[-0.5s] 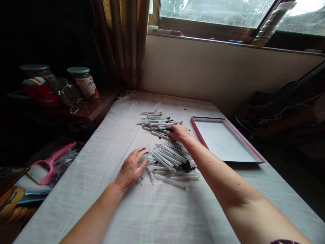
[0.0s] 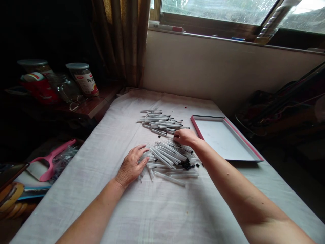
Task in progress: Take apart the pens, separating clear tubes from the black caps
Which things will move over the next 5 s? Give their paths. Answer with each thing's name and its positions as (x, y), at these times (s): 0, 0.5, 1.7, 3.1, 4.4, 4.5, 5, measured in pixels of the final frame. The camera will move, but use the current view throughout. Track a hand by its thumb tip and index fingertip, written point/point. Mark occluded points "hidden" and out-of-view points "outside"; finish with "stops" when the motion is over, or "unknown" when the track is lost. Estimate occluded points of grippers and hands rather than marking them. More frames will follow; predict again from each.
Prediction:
clear pen with black tip: hidden (175, 130) (201, 130) (174, 165) (171, 164) (171, 163) (174, 163)
left hand: (147, 157)/(149, 150) (155, 168)/(157, 153) (171, 168)/(169, 150) (160, 170)/(160, 169) (161, 169)/(155, 167) (162, 170)/(156, 164) (162, 170)/(157, 164)
right hand: (175, 138)/(174, 139) (181, 135)/(180, 133) (217, 125)/(211, 126) (192, 161)/(185, 159) (189, 165)/(184, 161) (189, 165)/(185, 161) (191, 164)/(187, 159)

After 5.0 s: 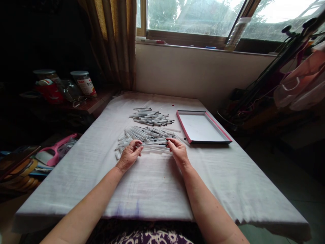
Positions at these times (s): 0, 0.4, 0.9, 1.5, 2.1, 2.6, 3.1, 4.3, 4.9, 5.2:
clear pen with black tip: (154, 142) (154, 142) (155, 143) (157, 144) (158, 144) (156, 144) (151, 140) (156, 147) (174, 136) (156, 140)
left hand: (144, 146)/(142, 144) (144, 147)/(143, 145) (144, 148)/(144, 147) (146, 150)/(145, 150) (144, 147)/(144, 150) (144, 147)/(144, 150) (143, 145)/(141, 145) (148, 151)/(148, 153) (147, 146)/(142, 155) (143, 145)/(144, 145)
right hand: (167, 141)/(165, 139) (167, 140)/(166, 139) (167, 141)/(166, 139) (169, 140)/(168, 139) (172, 142)/(171, 141) (169, 142)/(167, 141) (186, 134)/(184, 136) (165, 142)/(167, 151) (179, 137)/(178, 140) (170, 136)/(169, 136)

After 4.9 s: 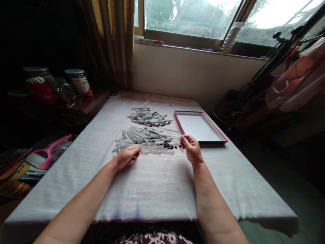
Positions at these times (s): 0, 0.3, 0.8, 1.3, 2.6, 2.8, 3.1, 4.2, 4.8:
clear pen with black tip: (173, 137) (155, 141) hidden hidden hidden hidden hidden hidden hidden
left hand: (146, 147)/(141, 156) (142, 146)/(143, 146) (130, 140)/(132, 137) (125, 138)/(127, 135) (138, 151)/(140, 145) (140, 154)/(141, 149) (137, 149)/(137, 149) (136, 148)/(136, 148) (137, 149)/(136, 145)
right hand: (178, 138)/(177, 141) (169, 136)/(167, 136) (158, 136)/(158, 135) (156, 125)/(155, 126) (163, 140)/(164, 146) (166, 139)/(166, 146) (163, 141)/(163, 143) (162, 143)/(161, 143) (161, 143)/(161, 143)

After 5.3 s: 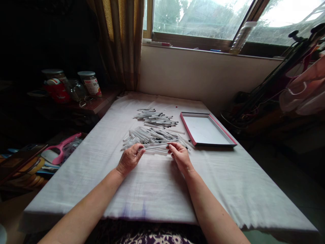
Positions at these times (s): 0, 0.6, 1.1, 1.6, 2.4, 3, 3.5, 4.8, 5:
clear pen with black tip: (155, 147) (157, 143) (154, 142) (153, 145) (174, 131) (160, 139) (150, 145) hidden hidden
left hand: (144, 150)/(144, 149) (142, 148)/(142, 147) (141, 148)/(140, 147) (141, 148)/(141, 147) (127, 140)/(125, 139) (134, 144)/(133, 142) (141, 149)/(141, 148) (130, 139)/(131, 139) (130, 140)/(131, 137)
right hand: (168, 145)/(167, 144) (171, 140)/(170, 138) (168, 137)/(166, 137) (164, 142)/(163, 144) (182, 127)/(180, 130) (169, 135)/(169, 139) (158, 138)/(161, 150) (174, 125)/(173, 125) (177, 124)/(175, 124)

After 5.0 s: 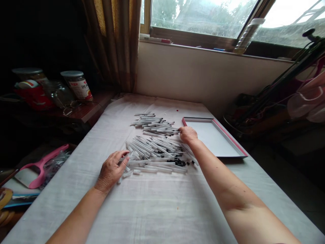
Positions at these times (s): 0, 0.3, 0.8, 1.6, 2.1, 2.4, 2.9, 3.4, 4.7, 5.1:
clear pen with black tip: hidden (168, 130) (169, 131) (151, 158) (152, 159) (152, 158) (151, 159) (150, 160) (146, 155) (148, 158)
left hand: (128, 157)/(129, 153) (128, 158)/(130, 152) (130, 159)/(132, 151) (136, 163)/(138, 159) (136, 163)/(137, 157) (135, 162)/(136, 159) (135, 162)/(135, 160) (136, 163)/(136, 158) (130, 159)/(128, 170) (133, 161)/(131, 171)
right hand: (181, 133)/(178, 132) (178, 133)/(176, 132) (180, 140)/(176, 138) (168, 155)/(167, 155) (168, 156)/(167, 156) (168, 156)/(168, 157) (167, 157)/(166, 157) (167, 157)/(166, 157) (164, 152)/(160, 152) (163, 153)/(161, 155)

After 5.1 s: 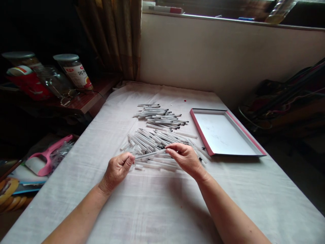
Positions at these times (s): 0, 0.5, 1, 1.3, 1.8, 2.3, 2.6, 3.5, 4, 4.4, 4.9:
clear pen with black tip: (150, 154) (175, 133) (147, 150) (148, 157) hidden hidden hidden hidden hidden hidden hidden
clear pen with black tip: hidden hidden hidden hidden hidden hidden (165, 128) (154, 140) (150, 149) (148, 148) (146, 148)
left hand: (134, 157)/(132, 167) (123, 150)/(123, 158) (130, 155)/(130, 156) (136, 159)/(136, 160) (125, 148)/(125, 150) (127, 148)/(128, 144) (126, 148)/(127, 144) (130, 152)/(127, 140) (135, 156)/(134, 153) (132, 155)/(131, 150) (131, 155)/(128, 148)
right hand: (167, 150)/(165, 150) (187, 136)/(186, 138) (172, 144)/(172, 149) (160, 153)/(166, 167) (180, 140)/(180, 143) (186, 135)/(184, 135) (176, 130)/(175, 131) (172, 135)/(173, 139) (165, 142)/(166, 145) (164, 144)/(164, 144) (164, 145)/(163, 144)

